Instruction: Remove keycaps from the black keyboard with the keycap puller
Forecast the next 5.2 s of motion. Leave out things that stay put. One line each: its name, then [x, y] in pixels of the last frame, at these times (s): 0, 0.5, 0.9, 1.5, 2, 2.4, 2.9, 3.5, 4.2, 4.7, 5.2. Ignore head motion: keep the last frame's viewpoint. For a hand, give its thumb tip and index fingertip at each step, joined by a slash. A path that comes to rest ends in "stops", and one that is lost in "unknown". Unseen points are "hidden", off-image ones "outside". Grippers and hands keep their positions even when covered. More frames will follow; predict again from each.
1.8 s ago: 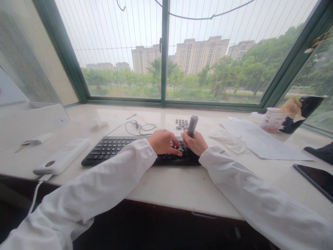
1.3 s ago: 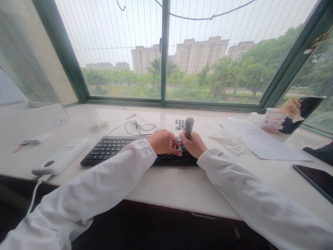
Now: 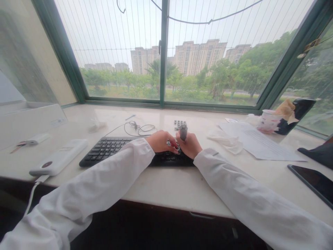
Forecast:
gray keycap puller: [183, 133] [184, 140] [195, 126] [189, 127] [196, 123] [201, 119] [198, 119] [197, 120] [196, 120] [203, 119] [203, 124]
small black keycap: hidden hidden hidden [175, 136] [173, 133] [170, 131] [176, 122] [174, 124] [174, 124] [176, 125] hidden
left hand: [178, 153]/[177, 149] [177, 152]/[175, 149] [176, 146]/[177, 144] [176, 138]/[176, 137] [174, 136]/[173, 134] [171, 133]/[169, 131] [176, 124]/[173, 122] [175, 125]/[173, 124] [175, 125]/[174, 124] [176, 119]/[174, 118] [188, 129]/[182, 130]
right hand: [177, 136]/[180, 142] [175, 138]/[178, 144] [184, 128]/[185, 137] [177, 133]/[179, 141] [183, 126]/[183, 136] [194, 122]/[192, 130] [196, 122]/[193, 128] [195, 122]/[192, 128] [195, 123]/[192, 128] [196, 120]/[192, 129] [193, 118]/[184, 132]

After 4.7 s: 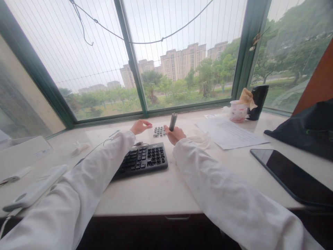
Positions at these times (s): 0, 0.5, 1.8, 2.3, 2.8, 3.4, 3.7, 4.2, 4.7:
gray keycap puller: [173, 122] [168, 128] [163, 129] [159, 130] [153, 136] [152, 138] [153, 138] [152, 142] [153, 138]
left hand: [153, 127]/[152, 126] [150, 136]/[150, 137] [151, 144]/[153, 145] [152, 156]/[149, 155] [150, 163]/[149, 158] stops
right hand: [165, 125]/[166, 134] [156, 125]/[156, 138] [151, 128]/[156, 138] [151, 141]/[159, 145] [149, 146]/[155, 151] [148, 146]/[154, 151] [149, 144]/[155, 150] [148, 146]/[151, 150] [148, 144]/[154, 150]

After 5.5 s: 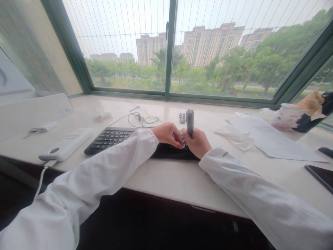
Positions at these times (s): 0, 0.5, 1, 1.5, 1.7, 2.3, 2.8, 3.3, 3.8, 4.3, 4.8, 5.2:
gray keycap puller: [190, 124] [191, 123] [192, 122] [190, 123] [192, 122] [186, 130] [190, 123] [185, 131] [192, 125] [184, 128] [178, 137] [199, 122]
left hand: [183, 149]/[181, 145] [183, 150]/[182, 144] [183, 149]/[181, 146] [183, 149]/[181, 146] [183, 149]/[181, 146] [183, 148]/[180, 146] [183, 149]/[181, 146] [183, 148]/[180, 145] [182, 150]/[182, 146] [181, 147]/[181, 146] [181, 149]/[173, 144] [184, 144]/[183, 141]
right hand: [184, 130]/[187, 138] [184, 130]/[187, 139] [186, 131]/[188, 140] [184, 132]/[188, 140] [185, 131]/[188, 140] [183, 135]/[182, 139] [185, 132]/[188, 139] [182, 136]/[182, 138] [187, 132]/[187, 139] [182, 133]/[182, 137] [178, 140]/[180, 140] [191, 126]/[190, 132]

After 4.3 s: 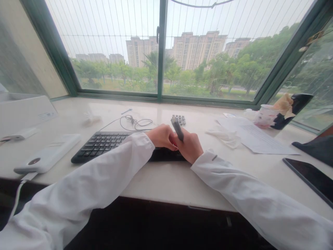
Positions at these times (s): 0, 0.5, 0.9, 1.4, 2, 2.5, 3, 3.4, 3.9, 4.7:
gray keycap puller: [178, 130] [172, 139] [192, 124] [190, 119] [206, 111] [207, 109] [204, 111] [203, 111] [202, 112] [200, 113]
small black keycap: hidden hidden hidden [177, 128] [170, 124] [172, 118] stops
left hand: [175, 149]/[175, 147] [176, 150]/[168, 146] [178, 145]/[177, 142] [176, 130]/[176, 128] [170, 124]/[170, 123] [173, 120]/[172, 119] [175, 120]/[174, 119] [174, 120]/[173, 119] [174, 120]/[173, 120] [170, 116]/[170, 117]
right hand: [176, 135]/[176, 139] [173, 142]/[174, 141] [184, 127]/[184, 134] [179, 127]/[180, 134] [195, 115]/[192, 124] [202, 114]/[198, 120] [202, 115]/[198, 120] [202, 116]/[198, 120] stops

